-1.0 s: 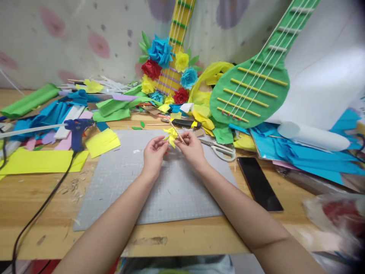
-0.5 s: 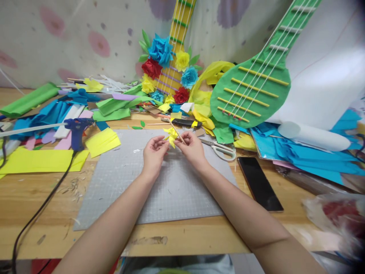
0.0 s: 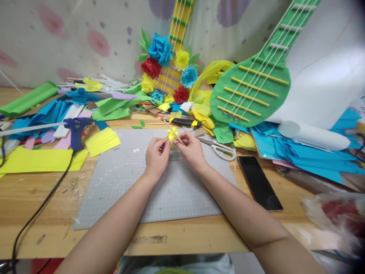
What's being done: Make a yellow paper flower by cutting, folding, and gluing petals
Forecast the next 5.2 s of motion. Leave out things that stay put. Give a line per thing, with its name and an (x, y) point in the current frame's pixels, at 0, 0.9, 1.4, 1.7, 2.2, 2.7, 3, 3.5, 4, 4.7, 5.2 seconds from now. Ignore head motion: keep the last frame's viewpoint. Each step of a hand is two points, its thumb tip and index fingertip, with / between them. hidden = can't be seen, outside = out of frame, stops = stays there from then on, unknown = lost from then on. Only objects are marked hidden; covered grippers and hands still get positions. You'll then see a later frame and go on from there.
small yellow paper flower: (172, 135) (165, 136) (166, 132) (166, 133) (164, 134) (163, 136) (161, 135) (163, 133) (162, 133) (158, 132) (163, 132)
thin wooden stick: (173, 132) (166, 139) (168, 141) (168, 141) (167, 142) (168, 142) (166, 142) (166, 141) (166, 143) (164, 143) (166, 140)
left hand: (170, 143)/(171, 141) (161, 137)/(158, 140) (161, 139)/(160, 138) (163, 139)/(161, 138) (162, 138)/(160, 140) (161, 137)/(160, 138) (160, 137)/(156, 136) (159, 139)/(156, 137) (158, 138)/(149, 140) (155, 136)/(152, 137) (158, 139)/(154, 133)
right hand: (175, 141)/(178, 141) (172, 142)/(174, 146) (174, 141)/(175, 149) (173, 143)/(173, 151) (172, 144)/(173, 152) (172, 144)/(173, 148) (171, 145)/(173, 149) (170, 145)/(172, 149) (169, 146)/(169, 153) (170, 147)/(172, 150) (173, 144)/(174, 148)

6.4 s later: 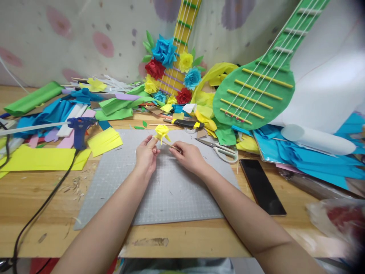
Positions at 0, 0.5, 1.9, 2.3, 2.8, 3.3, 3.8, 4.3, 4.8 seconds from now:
left hand: (159, 137)/(153, 136) (159, 137)/(148, 138) (159, 139)/(154, 136) (158, 137)/(147, 141) (157, 138)/(149, 137) (159, 141)/(150, 138) (158, 140)/(154, 136) (152, 138)/(153, 136) (160, 139)/(155, 137)
right hand: (171, 150)/(172, 151) (172, 148)/(174, 150) (173, 147)/(173, 151) (171, 148)/(171, 148) (173, 147)/(173, 149) (174, 146)/(175, 149) stops

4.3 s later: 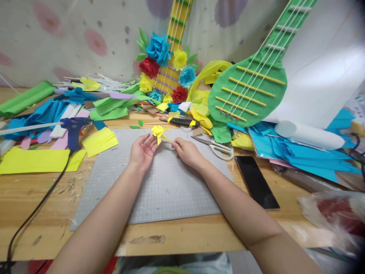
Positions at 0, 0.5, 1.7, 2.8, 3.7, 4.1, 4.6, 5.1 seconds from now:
small yellow paper flower: (158, 132) (157, 133) (155, 134) (153, 135) (152, 139) (142, 134) (164, 144) (174, 139)
thin wooden stick: (168, 142) (166, 141) (165, 144) (163, 147) (165, 146) (163, 141) (168, 136) (177, 131)
left hand: (148, 137)/(149, 135) (156, 138)/(150, 136) (153, 137)/(147, 135) (156, 139)/(143, 133) (149, 135)/(152, 135) (139, 130)/(139, 131) (164, 137)/(159, 134) (174, 147)/(172, 147)
right hand: (173, 143)/(173, 149) (172, 144)/(172, 147) (170, 146)/(171, 151) (166, 149)/(168, 152) (171, 150)/(172, 149) (178, 144)/(179, 143) (168, 148)/(173, 144) (177, 142)/(180, 142)

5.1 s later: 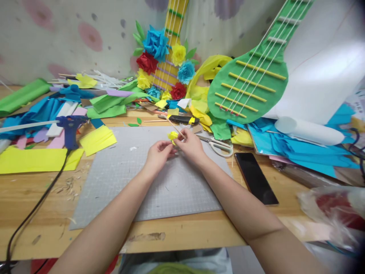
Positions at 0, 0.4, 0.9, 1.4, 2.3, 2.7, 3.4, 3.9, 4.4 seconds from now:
small yellow paper flower: (173, 137) (172, 136) (173, 137) (172, 139) (171, 136) (172, 137) (165, 136) (162, 129) (160, 129)
thin wooden stick: (176, 129) (171, 130) (170, 131) (171, 131) (170, 133) (169, 133) (162, 132) (165, 136) (162, 137)
left hand: (173, 144)/(171, 144) (171, 145)/(169, 143) (172, 145)/(170, 140) (170, 146)/(166, 137) (172, 148)/(166, 130) (173, 147)/(167, 132) (159, 139)/(150, 134) (157, 139)/(151, 134) (158, 139)/(152, 130)
right hand: (176, 140)/(179, 139) (173, 141)/(175, 140) (174, 141)/(175, 140) (174, 141)/(175, 140) (173, 142)/(174, 141) (174, 141)/(171, 140) (170, 136)/(171, 139) (171, 138)/(175, 144) (171, 139)/(175, 145)

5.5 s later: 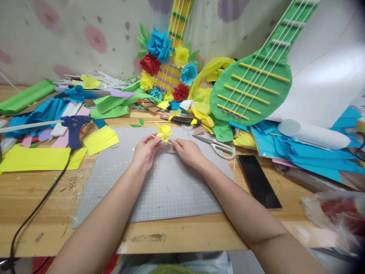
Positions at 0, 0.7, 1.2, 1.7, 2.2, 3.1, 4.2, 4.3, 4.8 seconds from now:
left hand: (160, 138)/(156, 135) (159, 137)/(148, 137) (159, 136)/(148, 139) (158, 137)/(155, 138) (159, 139)/(153, 139) (162, 137)/(149, 135) (162, 140)/(162, 141) stops

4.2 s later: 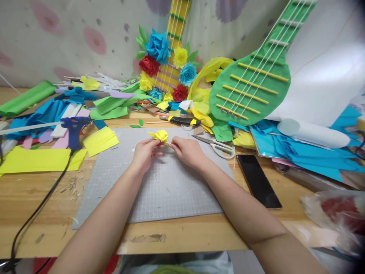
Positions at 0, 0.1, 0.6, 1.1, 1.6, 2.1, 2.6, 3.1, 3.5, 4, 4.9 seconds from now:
small yellow paper flower: (161, 136) (161, 136) (162, 136) (162, 136) (162, 136) (163, 135) (161, 140) (152, 137) (151, 136) (165, 138) (166, 136)
thin wooden stick: (168, 145) (168, 145) (168, 144) (168, 143) (167, 145) (167, 145) (170, 149) (166, 145) (176, 131) (176, 136) (177, 135)
left hand: (162, 141)/(162, 141) (162, 142)/(161, 142) (158, 139)/(161, 140) (162, 141)/(162, 142) (162, 141)/(162, 143) (162, 142)/(163, 142) (159, 133)/(161, 137) (153, 134)/(151, 135) (151, 134)/(148, 131) (158, 131)/(160, 133) (172, 144)/(175, 143)

